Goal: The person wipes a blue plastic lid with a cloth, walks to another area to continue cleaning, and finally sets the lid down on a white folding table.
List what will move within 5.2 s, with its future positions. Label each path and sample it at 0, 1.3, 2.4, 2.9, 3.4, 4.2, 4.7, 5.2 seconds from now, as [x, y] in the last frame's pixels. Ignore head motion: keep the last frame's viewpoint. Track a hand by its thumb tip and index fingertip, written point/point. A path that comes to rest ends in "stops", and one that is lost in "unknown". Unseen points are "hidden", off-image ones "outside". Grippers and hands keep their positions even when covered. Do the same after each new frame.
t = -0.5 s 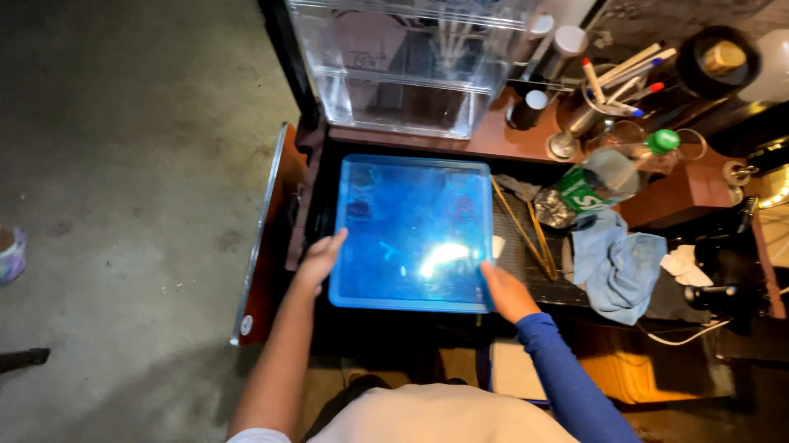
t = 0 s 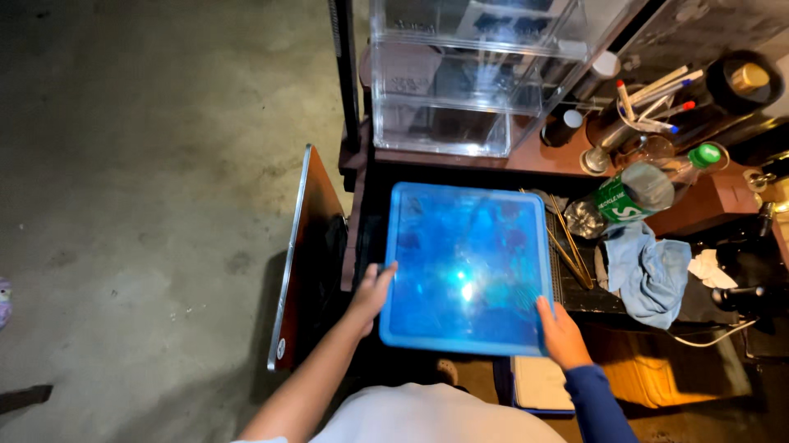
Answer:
blue square plastic lidded container: [466, 268] [323, 413] [132, 364] [145, 235] [204, 139] [379, 82] [445, 37] [478, 35]
left hand: [394, 267]/[391, 270] outside outside [80, 325]/[103, 301] [111, 167]/[138, 161] [321, 53]/[339, 70] [396, 10]/[400, 32] [454, 1]/[454, 17]
right hand: [542, 303]/[539, 306] [423, 345]/[397, 325] [183, 282]/[185, 295] [205, 180]/[201, 191] [274, 127]/[267, 139] [420, 125]/[411, 128] [481, 67]/[474, 71] [497, 67]/[489, 74]

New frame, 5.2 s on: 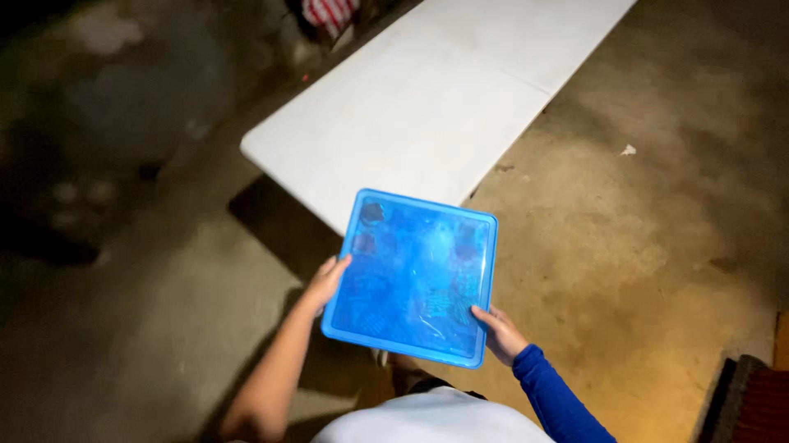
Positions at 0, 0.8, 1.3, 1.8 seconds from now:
blue square plastic lidded container: [413, 277] [407, 249] [402, 257] [359, 233]
left hand: [347, 256]/[355, 258] [368, 220]/[372, 232] [389, 218]/[385, 192] [437, 266]/[443, 250]
right hand: [474, 307]/[461, 302] [438, 279]/[442, 278] [431, 285]/[466, 282] [424, 309]/[458, 314]

